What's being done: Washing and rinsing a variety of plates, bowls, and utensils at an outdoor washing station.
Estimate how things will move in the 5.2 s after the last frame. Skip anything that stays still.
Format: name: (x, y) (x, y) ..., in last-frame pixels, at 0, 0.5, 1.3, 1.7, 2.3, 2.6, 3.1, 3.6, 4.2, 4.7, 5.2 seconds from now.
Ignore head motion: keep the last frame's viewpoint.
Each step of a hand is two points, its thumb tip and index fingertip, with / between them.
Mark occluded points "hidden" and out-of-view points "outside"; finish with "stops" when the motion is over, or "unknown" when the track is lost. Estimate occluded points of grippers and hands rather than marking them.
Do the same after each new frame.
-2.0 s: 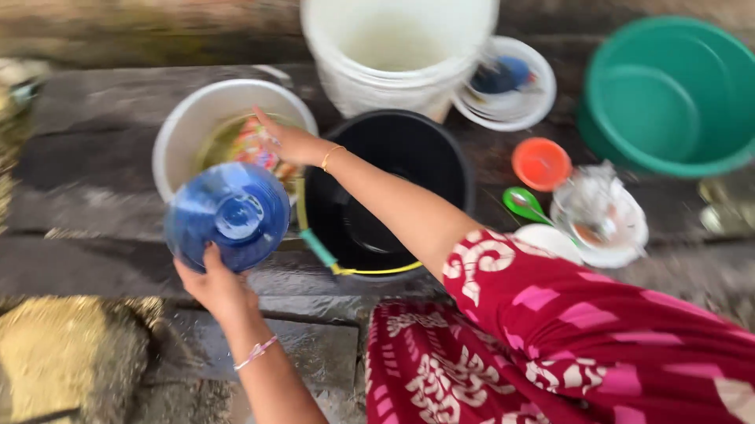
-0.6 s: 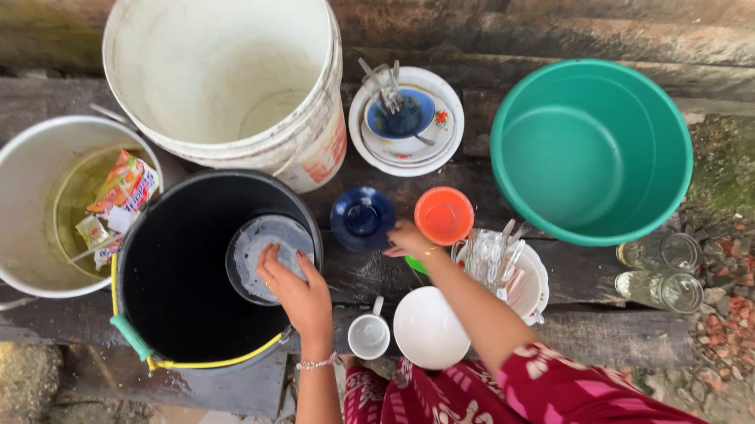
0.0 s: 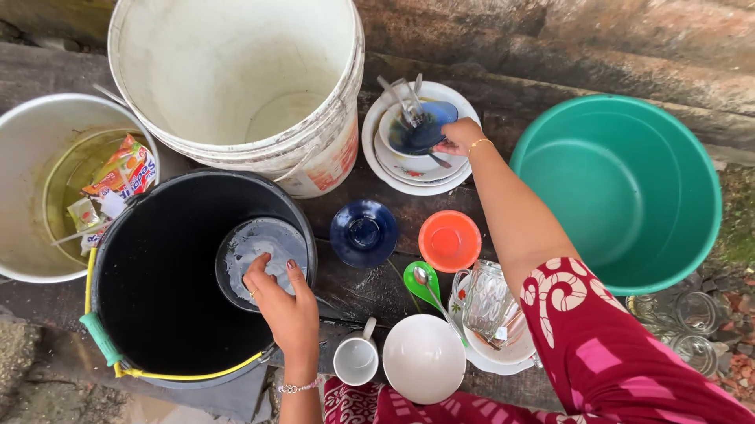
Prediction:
blue glass bowl: (422, 127) (453, 115) (363, 234) stops
small glass with dark residue: (406, 104) (406, 104) (406, 104) (406, 104) (409, 103) (400, 189) (368, 314) (362, 386) (342, 321) (344, 308) (340, 295)
left hand: (292, 264)/(268, 254) (294, 266)/(264, 260) (287, 264)/(269, 257) (291, 253)/(272, 243) (301, 233)/(279, 226) (369, 231)/(339, 197) (313, 356)/(287, 325) (392, 401)/(350, 358) (361, 345)/(333, 311) (351, 326)/(336, 292) (343, 319)/(320, 280)
right hand: (440, 132)/(440, 137) (474, 110)/(472, 119) (383, 238)/(396, 234) (389, 159)/(396, 146) (392, 121)/(417, 86) (389, 213)/(402, 160) (365, 350)/(361, 293) outside (378, 349)/(363, 340) (368, 320)/(354, 316) (402, 190)/(397, 189)

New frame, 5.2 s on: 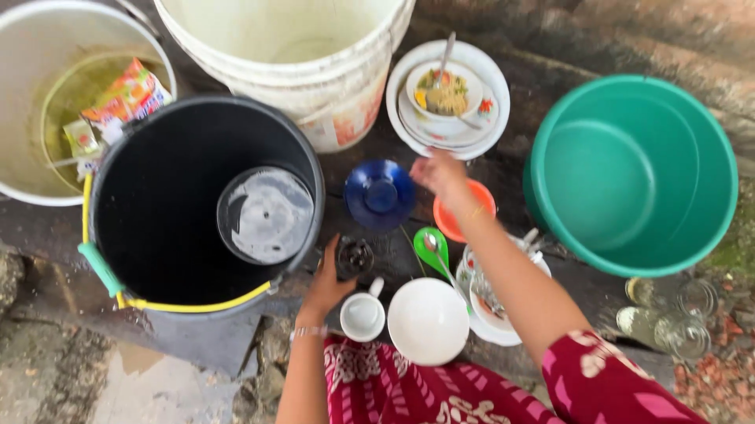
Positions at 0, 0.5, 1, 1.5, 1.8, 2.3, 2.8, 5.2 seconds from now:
small glass with dark residue: (354, 256) (374, 227) stops
white bowl with noodle scraps: (444, 91) (452, 84) (453, 199) (366, 220) (266, 184) (95, 140) (98, 120) (394, 198)
metal fork and red-tipped spoon: (446, 85) (453, 91) (470, 211) (426, 229) (237, 215) outside outside hidden
left hand: (355, 279)/(336, 238) (352, 319)/(350, 294) (431, 141)/(416, 136) (488, 252)/(488, 233) (236, 142)/(219, 113) outside outside (197, 105)/(193, 89)
right hand: (427, 157)/(421, 156) (454, 112)/(451, 101) (480, 228)/(463, 209) (420, 224)/(402, 221) (309, 208)/(297, 160) (153, 144)/(80, 114) (152, 121)/(73, 93) (439, 248)/(423, 231)

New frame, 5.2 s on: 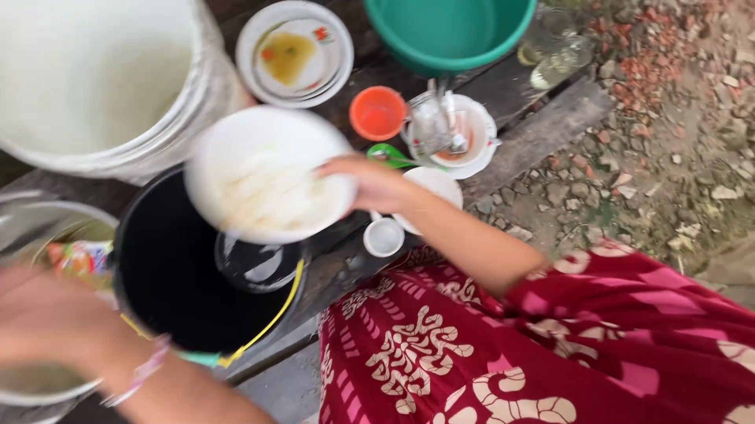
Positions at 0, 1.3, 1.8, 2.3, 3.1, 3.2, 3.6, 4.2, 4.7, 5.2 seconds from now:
white bowl with noodle scraps: (271, 174) (483, 89) stops
metal fork and red-tipped spoon: hidden (516, 139) (502, 140) (515, 121) stops
clear glass mug: (429, 122) (429, 122) (409, 106) (540, 105) (570, 92) stops
clear glass mug: (562, 61) (562, 61) (562, 61) (562, 61) (562, 61) (562, 61) (536, 54) outside (536, 29) (528, 58)
clear glass mug: (509, 55) (509, 55) (509, 55) (509, 55) (509, 55) (509, 55) (530, 35) outside (527, 2) (532, 22)
left hand: (51, 231)/(39, 226) (501, 148)/(523, 138) (427, 112)/(387, 118) (543, 119)/(539, 64) (425, 95)/(411, 75) (419, 95)/(404, 75) (409, 101)/(398, 85) (407, 109)/(396, 101) (398, 116)/(393, 109) (450, 127)/(419, 117)
right hand: (326, 168)/(312, 173) (508, 158)/(503, 155) (501, 154)/(521, 141) (541, 106)/(544, 80) (556, 61)/(547, 39) (540, 65)/(535, 52) (548, 62)/(544, 57) outside (549, 25)/(542, 17) (538, 56)/(534, 44)

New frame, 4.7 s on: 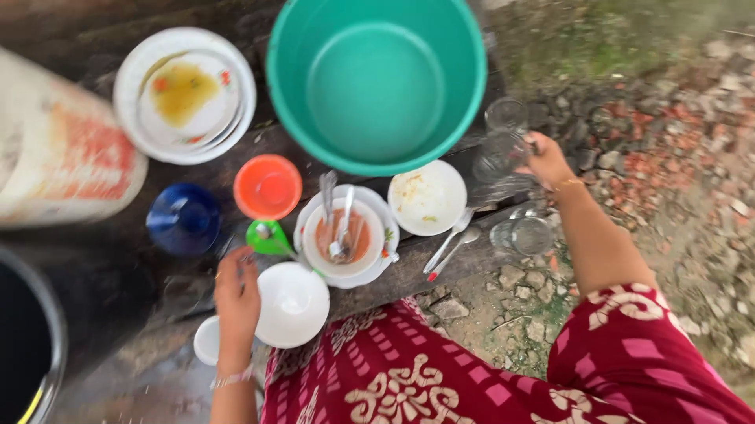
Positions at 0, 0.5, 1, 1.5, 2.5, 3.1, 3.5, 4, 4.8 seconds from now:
clear glass mug: (501, 155) (491, 177) (501, 178) stops
clear glass mug: (505, 117) (509, 137) (524, 132) stops
small glass with orange residue: (347, 233) (345, 232) (343, 241) (329, 248) (178, 303) (164, 307) (164, 304) (170, 303) outside
ornate metal fork and spoon: (329, 203) (329, 203) (329, 203) (329, 203) (307, 234) (288, 192) (312, 170) stops
green plastic rice spoon: (270, 239) (270, 239) (270, 239) (270, 239) (270, 239) (270, 239) (270, 239) (264, 249) (295, 195)
small metal spoon: (272, 253) (272, 253) (272, 253) (272, 253) (272, 253) (272, 253) (272, 253) (253, 247) (287, 213)
left hand: (249, 262)/(248, 250) (353, 249)/(320, 229) (353, 265)/(318, 238) (335, 275)/(296, 250) (181, 315)/(127, 322) (164, 323)/(109, 323) (164, 318)/(107, 317) (173, 322)/(116, 313) outside
right hand: (524, 150)/(518, 138) (504, 177)/(506, 161) (529, 182)/(533, 158) (341, 239)/(334, 238) (295, 229)/(296, 220) (300, 179)/(302, 175) (283, 235)/(291, 202) (273, 261)/(263, 249) (240, 278)/(233, 271)

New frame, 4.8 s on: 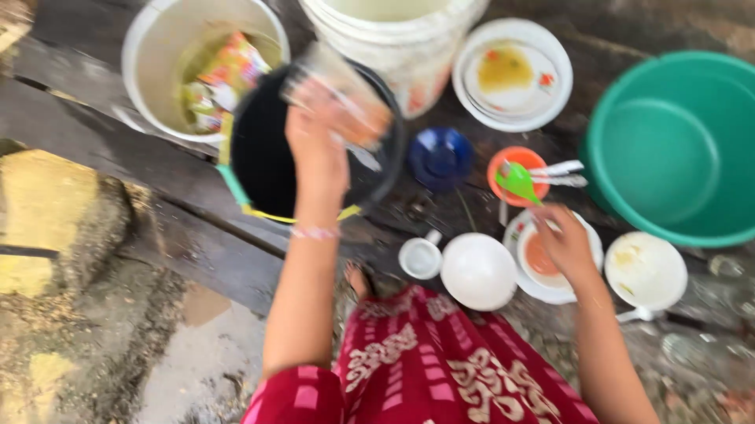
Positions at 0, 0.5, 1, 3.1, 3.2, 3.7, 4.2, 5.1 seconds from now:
small glass with orange residue: (339, 100) (249, 12) hidden (480, 212) stops
white bowl with orange sauce: (549, 253) (549, 253) (549, 253) (549, 253) (549, 253) (549, 253) (582, 275) (326, 149)
left hand: (324, 101)/(319, 80) outside unknown
right hand: (537, 222)/(534, 213) (528, 272)/(525, 263) (561, 313)/(561, 298) (675, 344)/(676, 341) (674, 344)/(674, 340) (644, 302)/(634, 297) (616, 298)/(628, 288) (578, 308)/(562, 282)

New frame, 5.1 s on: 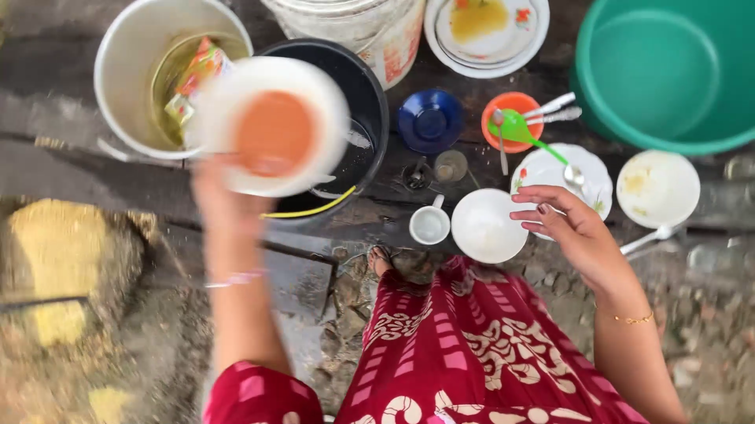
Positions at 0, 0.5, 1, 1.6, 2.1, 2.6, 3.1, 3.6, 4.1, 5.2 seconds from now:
metal fork and red-tipped spoon: (649, 240) (649, 240) (649, 240) (649, 240) (649, 240) (655, 245) (621, 206) (582, 162) (539, 113) (508, 101)
white bowl with orange sauce: (271, 127) (320, 61) outside (680, 213) (670, 193) (658, 190) (658, 190) (658, 190) (658, 190) hidden
metal tablespoon: (577, 181) (577, 181) (577, 181) (590, 178) (585, 191) (495, 118) (498, 120) (509, 122) (504, 127) (504, 127)
right hand: (543, 211)/(523, 192) (566, 287)/(554, 270) (604, 228)/(584, 212) (683, 242)/(686, 235) (674, 220)/(684, 213) (670, 237)/(668, 244) (634, 245)/(631, 257) (625, 256)/(633, 270) (556, 156)/(553, 134) (502, 25)/(511, 20)

